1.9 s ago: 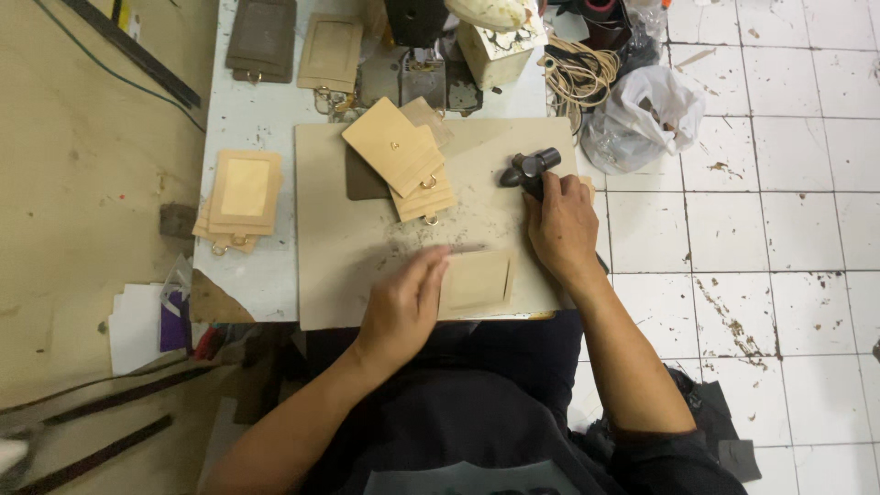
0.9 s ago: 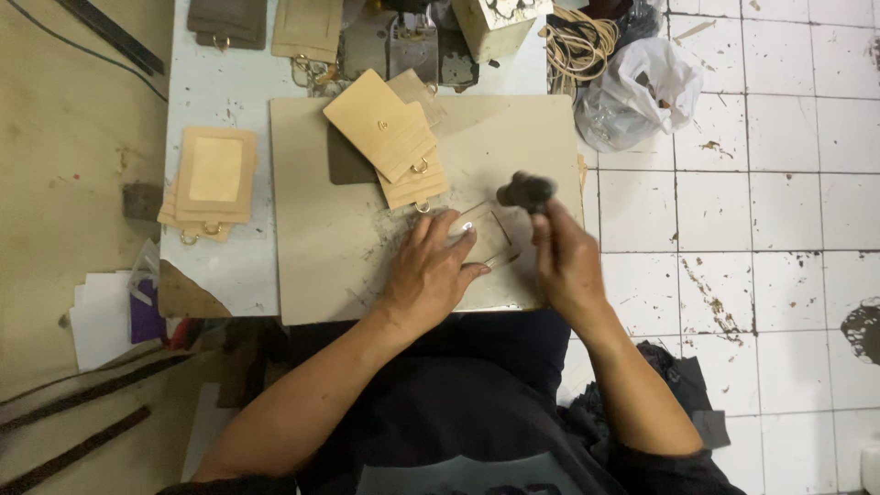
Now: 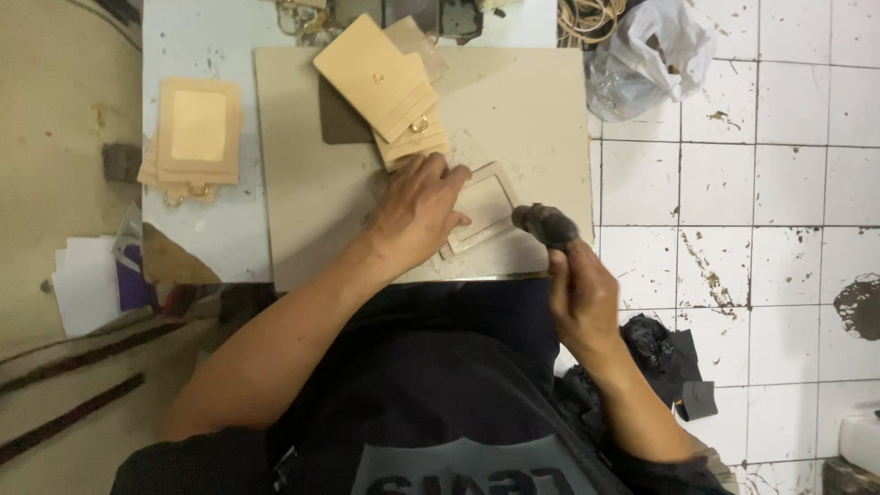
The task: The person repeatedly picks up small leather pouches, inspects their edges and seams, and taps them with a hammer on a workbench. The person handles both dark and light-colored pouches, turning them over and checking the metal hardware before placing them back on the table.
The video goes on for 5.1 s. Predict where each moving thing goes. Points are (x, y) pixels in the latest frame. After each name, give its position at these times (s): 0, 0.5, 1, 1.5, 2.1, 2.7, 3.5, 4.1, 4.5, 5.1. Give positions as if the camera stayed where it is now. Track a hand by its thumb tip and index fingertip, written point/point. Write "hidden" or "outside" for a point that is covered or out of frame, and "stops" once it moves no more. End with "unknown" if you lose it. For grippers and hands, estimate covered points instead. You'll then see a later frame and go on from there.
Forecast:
black ball-peen hammer: (554, 235) (503, 242) (479, 267) (541, 163) (479, 188) (426, 214) (465, 202) (491, 185) (483, 185) (532, 171)
left hand: (460, 221)/(463, 182) (445, 211)/(442, 180) (449, 208)/(438, 185) (478, 260)/(477, 235) (488, 279)/(475, 230) (496, 281)/(458, 227) (508, 274)/(474, 225) (491, 274)/(482, 237) (483, 264)/(471, 225) (481, 256)/(471, 219)
right hand: (555, 252)/(549, 239) (510, 256)/(507, 238) (486, 285)/(479, 251) (551, 181)/(540, 158) (486, 200)/(480, 177) (440, 231)/(432, 200) (472, 219)/(463, 202) (496, 200)/(487, 167) (489, 202)/(492, 176) (539, 189)/(537, 166)

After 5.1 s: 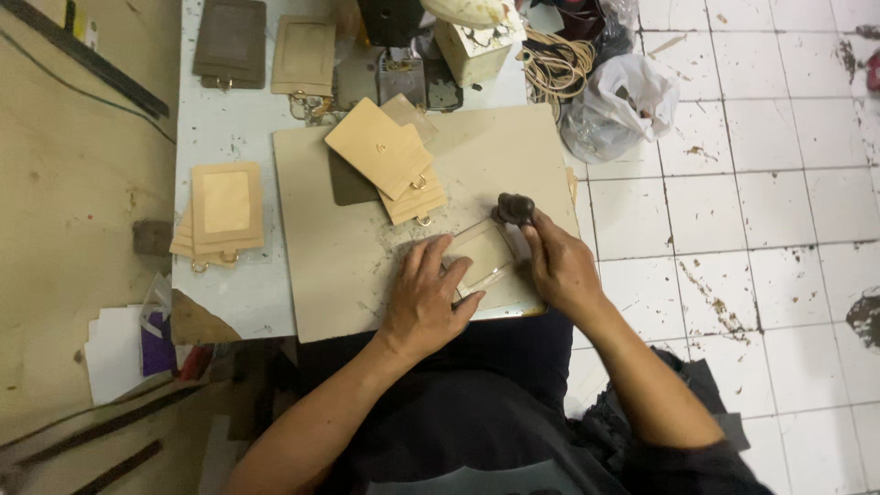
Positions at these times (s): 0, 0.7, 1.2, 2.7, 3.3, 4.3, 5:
black ball-peen hammer: (520, 216) (553, 260) (515, 286) (500, 185) (512, 189) stops
gray-beige leather card pouch: (474, 258) (476, 258) (474, 257) (262, 100) (308, 41) (297, 43) (297, 43)
yellow-tan leather card pouch: (378, 147) (378, 147) (378, 147) (378, 147) (378, 147) (403, 165) (484, 270)
left hand: (480, 296)/(468, 262) (479, 295)/(466, 259) (455, 273)/(452, 243) (304, 129)/(243, 115) (341, 75)/(278, 34) (385, 167)/(374, 138) (433, 244)/(449, 213)
right hand: (527, 231)/(524, 211) (561, 270)/(555, 257) (524, 295)/(518, 272) (508, 196)/(514, 168) (520, 219)/(540, 181) (492, 235)/(523, 179) (525, 249)/(538, 217)

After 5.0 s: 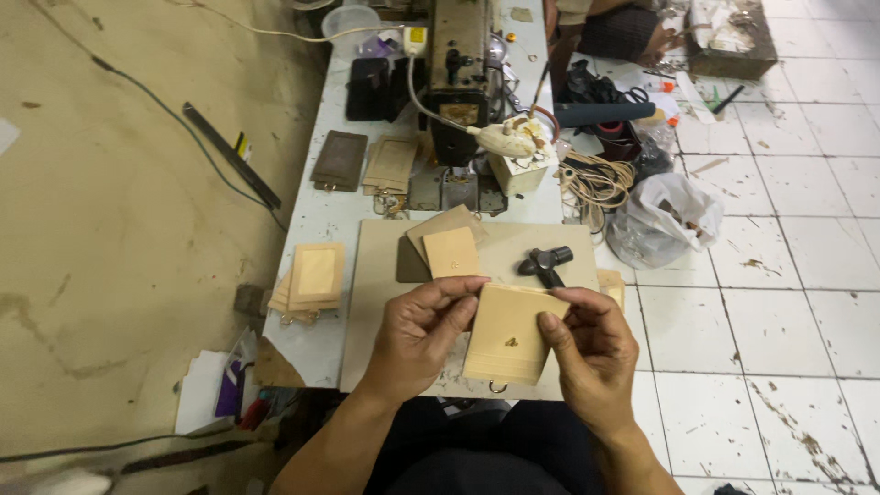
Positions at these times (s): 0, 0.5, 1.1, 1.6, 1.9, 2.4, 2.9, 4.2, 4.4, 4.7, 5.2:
yellow-tan leather card pouch: (513, 334) (516, 352) (513, 351) (508, 326) (505, 336) (518, 343) (522, 340) (520, 338) (515, 339) (505, 310) (492, 327)
left hand: (472, 305)/(486, 284) (473, 318)/(491, 304) (491, 332)/(504, 312) (476, 318)/(486, 312) (472, 306)/(485, 301) (481, 311)/(493, 289) (483, 308)/(495, 285) (492, 309)/(494, 290) (490, 304)/(492, 292) (471, 290)/(474, 276) (458, 289)/(459, 275)
right hand: (546, 318)/(557, 293) (541, 308)/(541, 306) (545, 298)/(543, 294) (504, 348)/(518, 347) (536, 357)/(549, 320) (554, 325)/(560, 309) (554, 314)/(558, 303) (548, 311)/(553, 300) (547, 310)/(549, 304) (552, 305)/(535, 279) (542, 312)/(538, 275)

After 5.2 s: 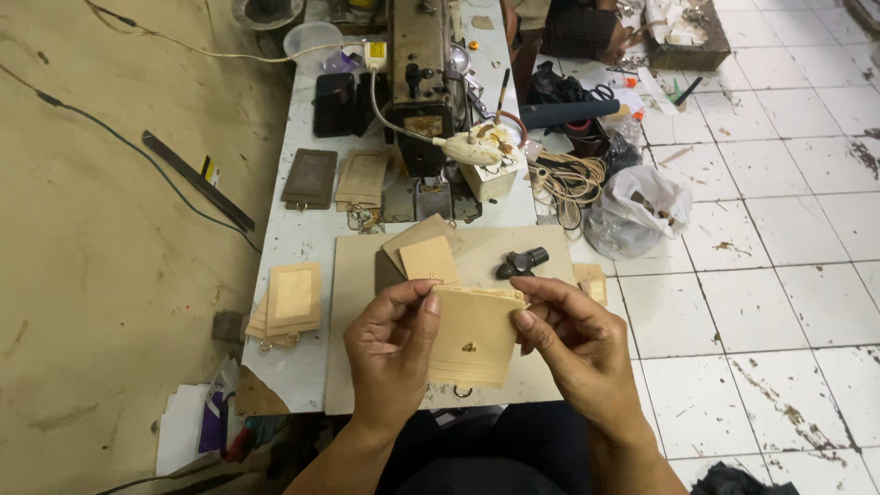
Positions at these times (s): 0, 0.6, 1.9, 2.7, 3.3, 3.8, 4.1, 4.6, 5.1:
yellow-tan leather card pouch: (472, 337) (474, 337) (484, 339) (493, 337) (497, 334) (496, 338) (482, 370) (485, 383) (479, 386)
left hand: (435, 302)/(435, 288) (439, 304)/(436, 290) (467, 325)/(470, 311) (480, 338)/(484, 327) (488, 352)/(492, 346) (478, 334)/(484, 333) (468, 312)/(471, 321) (473, 315)/(473, 336) (482, 318)/(480, 338)
right hand: (519, 318)/(513, 282) (521, 308)/(513, 291) (514, 325)/(502, 316) (502, 345)/(505, 323) (502, 357)/(508, 335) (505, 340)/(504, 327) (521, 321)/(513, 327) (525, 321)/(519, 341) (521, 323)/(511, 343)

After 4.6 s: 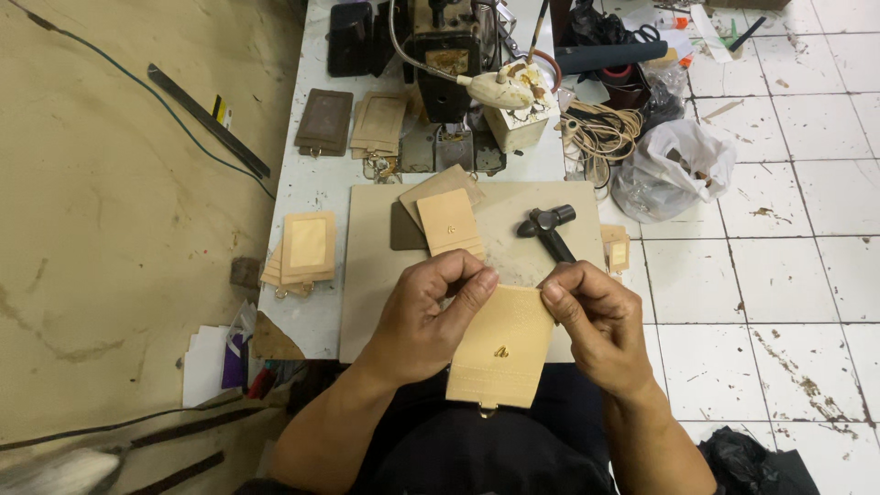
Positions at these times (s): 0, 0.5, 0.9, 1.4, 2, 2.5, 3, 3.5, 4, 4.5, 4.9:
yellow-tan leather card pouch: (502, 345) (496, 347) (485, 285) (484, 283) (504, 283) (515, 293) (518, 294) (526, 297) (518, 309) (518, 324) (525, 310)
left hand: (494, 275)/(492, 297) (503, 278)/(499, 298) (448, 229)/(455, 249) (451, 233)/(459, 236) (464, 243)/(474, 243) (484, 265)/(497, 260) (503, 281)/(516, 276) (523, 285)/(531, 279) (508, 263)/(522, 255) (517, 279)/(517, 272) (506, 276)/(500, 247)
right hand: (549, 282)/(541, 303) (544, 285)/(531, 304) (537, 325)/(522, 285) (520, 324)/(522, 300) (530, 297)/(530, 280) (525, 294)/(524, 289) (529, 300)/(527, 297) (534, 300)/(526, 288) (534, 287)/(518, 275) (518, 299)/(511, 281) (552, 280)/(543, 269)

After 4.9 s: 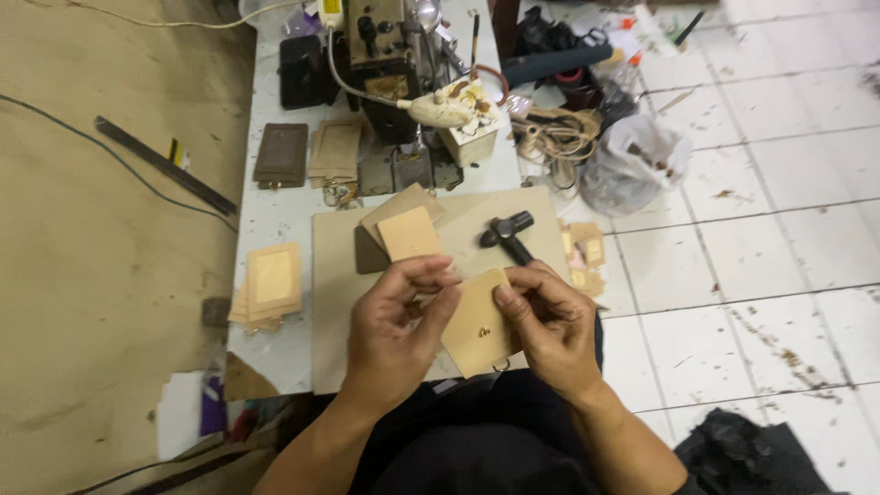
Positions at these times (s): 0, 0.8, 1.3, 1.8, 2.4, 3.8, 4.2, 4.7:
yellow-tan leather card pouch: (480, 323) (489, 309) (491, 325) (479, 329) (470, 340) (483, 312) (485, 313) (457, 302)
left hand: (456, 293)/(447, 265) (456, 323)/(456, 302) (449, 296)/(454, 278) (438, 293)/(443, 289) (463, 295)/(463, 292) (480, 327)/(472, 312) (451, 327)/(446, 309) (459, 336)/(462, 335)
right hand: (501, 291)/(493, 281) (528, 290)/(521, 284) (544, 268)/(533, 268) (533, 271)/(523, 275) (492, 293)/(484, 313) (523, 298)/(518, 293) (530, 283)/(526, 276) (507, 299)/(500, 290)

